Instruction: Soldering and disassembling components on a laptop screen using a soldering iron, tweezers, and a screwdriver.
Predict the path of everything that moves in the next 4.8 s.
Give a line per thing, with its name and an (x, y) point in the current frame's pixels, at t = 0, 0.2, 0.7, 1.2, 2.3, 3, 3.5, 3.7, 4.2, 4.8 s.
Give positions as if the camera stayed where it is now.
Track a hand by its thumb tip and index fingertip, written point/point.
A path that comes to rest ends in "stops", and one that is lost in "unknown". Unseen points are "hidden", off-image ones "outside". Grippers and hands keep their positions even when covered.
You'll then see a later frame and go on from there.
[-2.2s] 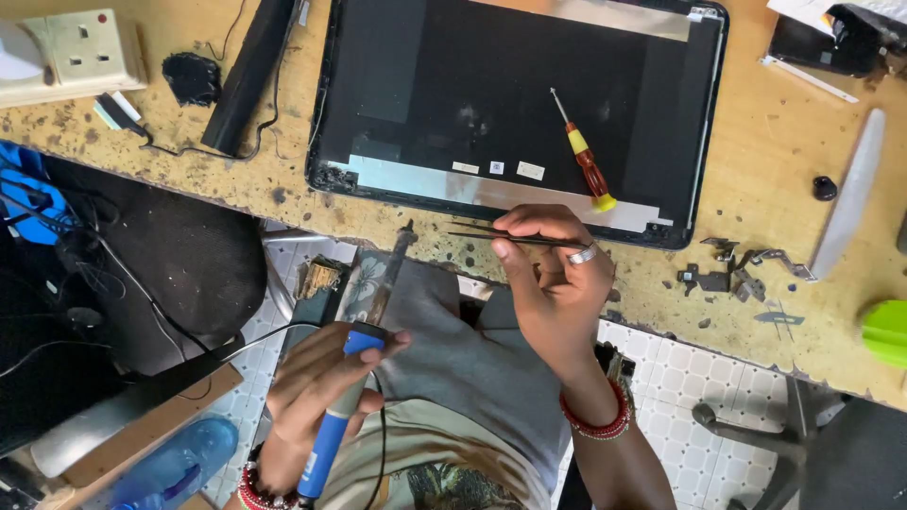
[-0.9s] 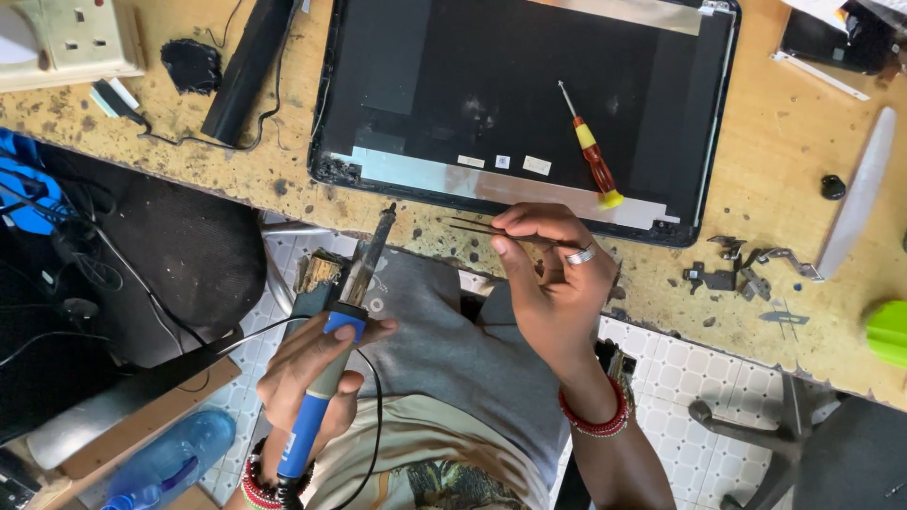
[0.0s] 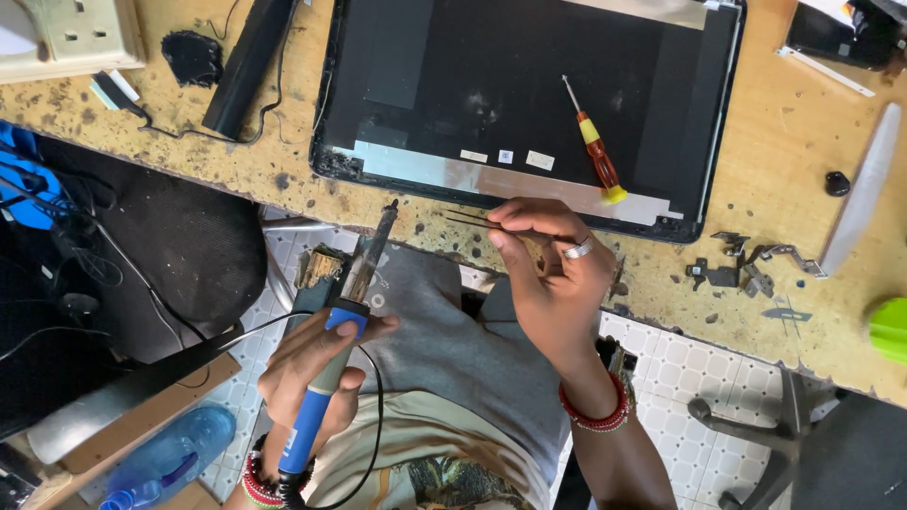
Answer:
black tweezers: (514, 228) (514, 227) (512, 228) (494, 259) (496, 249) (570, 238) (570, 239) (575, 232) (574, 216) (545, 226)
right hand: (495, 233)/(505, 226) (493, 230)/(505, 225) (494, 230)/(501, 226) (479, 251)/(481, 257) (476, 244)/(490, 246) (578, 243)/(602, 233) (578, 246)/(605, 234) (580, 240)/(599, 231) (582, 218)/(587, 217) (530, 227)/(546, 224)

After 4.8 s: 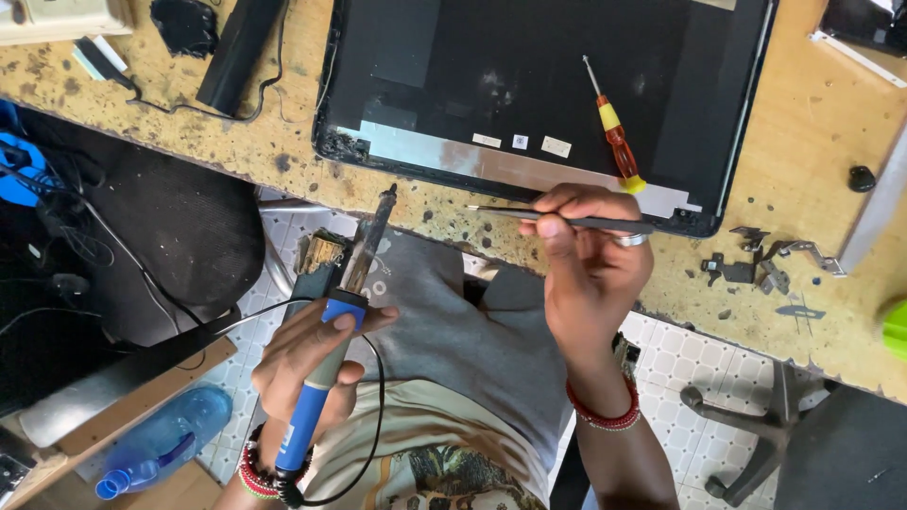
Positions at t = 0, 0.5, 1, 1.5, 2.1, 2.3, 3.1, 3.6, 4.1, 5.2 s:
blue soldering iron: (340, 320) (340, 328) (340, 323) (343, 322) (346, 322) (345, 323) (340, 325) (339, 325) (338, 324) (297, 289)
black tweezers: (564, 218) (523, 227) (535, 219) (531, 219) (531, 217) (527, 216) (524, 217) (529, 220) (527, 220) (565, 225)
left hand: (356, 375)/(353, 323) (356, 381)/(358, 321) (353, 377)/(356, 322) (358, 379)/(359, 319) (365, 376)/(360, 307) (358, 377)/(357, 308) (346, 379)/(352, 318) (346, 377)/(351, 317) (346, 379)/(349, 318) (285, 333)/(307, 264)
right hand: (547, 218)/(565, 216) (504, 226)/(513, 223) (515, 223)/(530, 215) (511, 221)/(522, 214) (510, 218)/(522, 216) (508, 218)/(518, 214) (506, 220)/(516, 212) (510, 222)/(523, 216) (507, 223)/(520, 217) (541, 223)/(560, 218)

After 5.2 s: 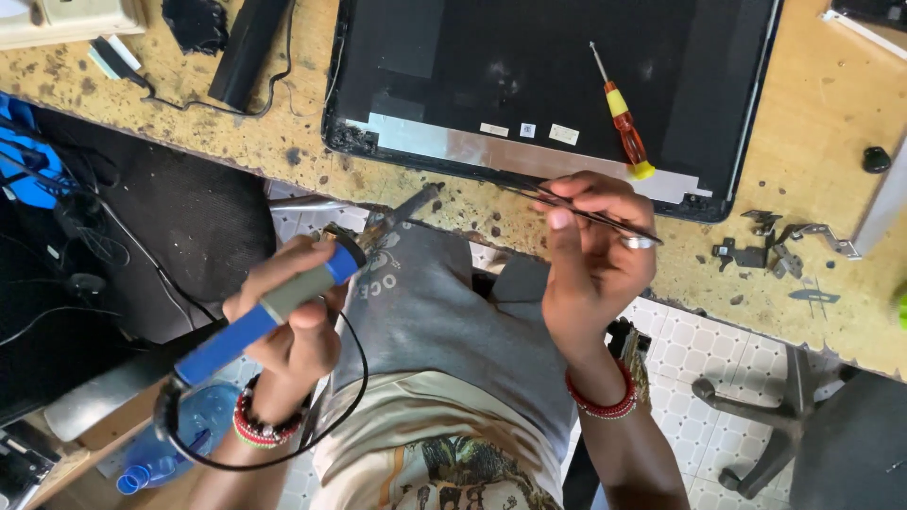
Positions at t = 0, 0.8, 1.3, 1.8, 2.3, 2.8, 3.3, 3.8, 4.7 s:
blue soldering iron: (317, 279) (302, 169) (304, 170) (305, 171) (305, 172) (304, 174) (303, 172) (304, 174) (313, 187)
black tweezers: (581, 211) (598, 269) (594, 265) (593, 265) (579, 265) (562, 265) (551, 249) (531, 265) (518, 284)
left hand: (308, 321)/(326, 255) (263, 153)/(302, 153) (272, 155)/(312, 155) (273, 156)/(316, 158) (274, 157)/(317, 155) (274, 158)/(319, 157) (271, 148)/(314, 160) (273, 157)/(316, 180) (285, 178)/(323, 218)
right hand: (556, 210)/(576, 204) (589, 264)/(609, 268) (585, 259)/(603, 264) (582, 259)/(598, 265) (572, 262)/(587, 264) (557, 264)/(567, 262) (555, 274)/(551, 253) (525, 282)/(523, 266) (508, 295)/(507, 288)

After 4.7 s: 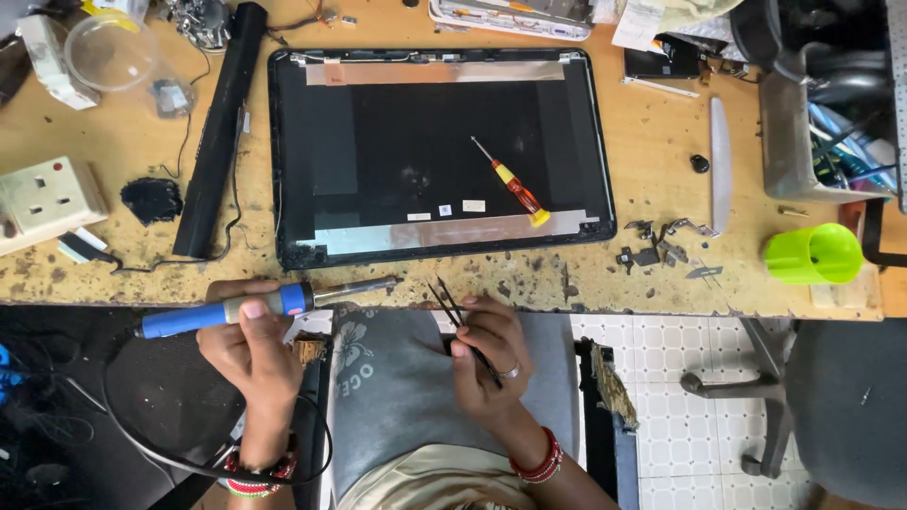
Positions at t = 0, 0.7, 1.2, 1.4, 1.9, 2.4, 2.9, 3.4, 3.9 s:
black tweezers: (466, 333) (451, 340) (439, 341) (438, 342) (432, 344) stops
left hand: (250, 303)/(289, 328) (248, 302)/(288, 316) (244, 300)/(284, 318) (246, 301)/(287, 318) (241, 294)/(277, 281) stops
right hand: (460, 344)/(459, 338) (449, 358)/(446, 346) (441, 358)/(435, 348) (437, 358)/(433, 350) (426, 358)/(418, 348) stops

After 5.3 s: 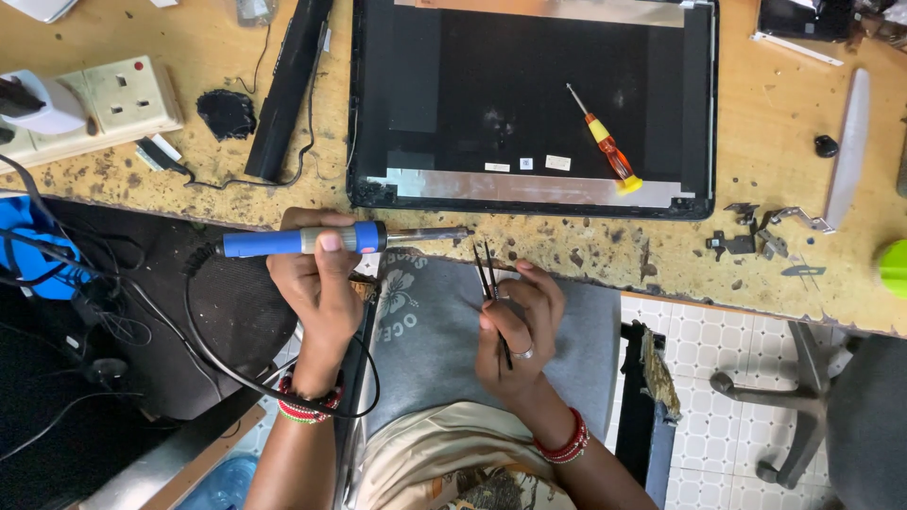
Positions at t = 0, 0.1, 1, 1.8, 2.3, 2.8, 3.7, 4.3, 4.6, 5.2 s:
black tweezers: (495, 305) (495, 305) (492, 301) (491, 295) (492, 302) (493, 311) (493, 311) (492, 329) (489, 338) (508, 327)
left hand: (324, 225)/(353, 219) (322, 225)/(352, 220) (323, 226)/(353, 220) (329, 241)/(353, 238) (326, 254)/(341, 247) (328, 250)/(341, 245) (326, 245)/(336, 247) (329, 250)/(338, 248) (333, 240)/(339, 241) (329, 247)/(340, 247)
right hand: (487, 316)/(479, 309) (490, 317)/(481, 309) (483, 312)/(477, 304) (496, 299)/(483, 302) (492, 305)/(480, 311) (493, 315)/(484, 321) (485, 320)/(481, 321) (486, 326)/(482, 341) (479, 330)/(483, 350) (505, 330)/(509, 333)

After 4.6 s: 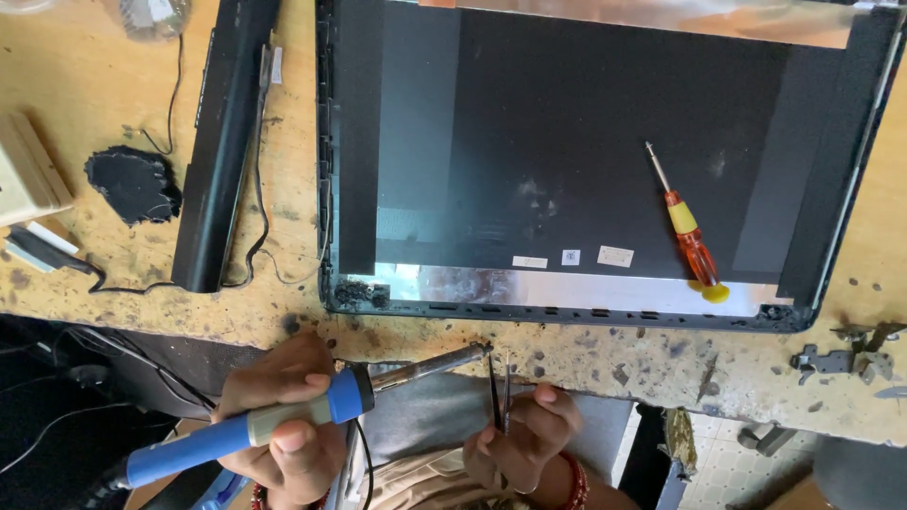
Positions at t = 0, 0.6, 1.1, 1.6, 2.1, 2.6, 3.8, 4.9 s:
blue soldering iron: (323, 401) (325, 402) (325, 399) (322, 398) (321, 397) (322, 397) (307, 393) (316, 371)
black tweezers: (502, 426) (528, 442) (632, 387) (606, 354) (602, 350) (605, 350) (840, 500) outside
left hand: (297, 425)/(312, 385) (293, 425)/(314, 382) (293, 424)/(317, 383) (287, 427)/(314, 382) (288, 425)/(315, 380) (291, 424)/(313, 380) (284, 417)/(300, 359) (285, 397)/(302, 348)
right hand: (490, 416)/(494, 440) (523, 445)/(529, 452) (621, 384)/(642, 382) (593, 347)/(615, 345) (588, 343)/(612, 338) (593, 344)/(613, 343) outside/(859, 505) outside

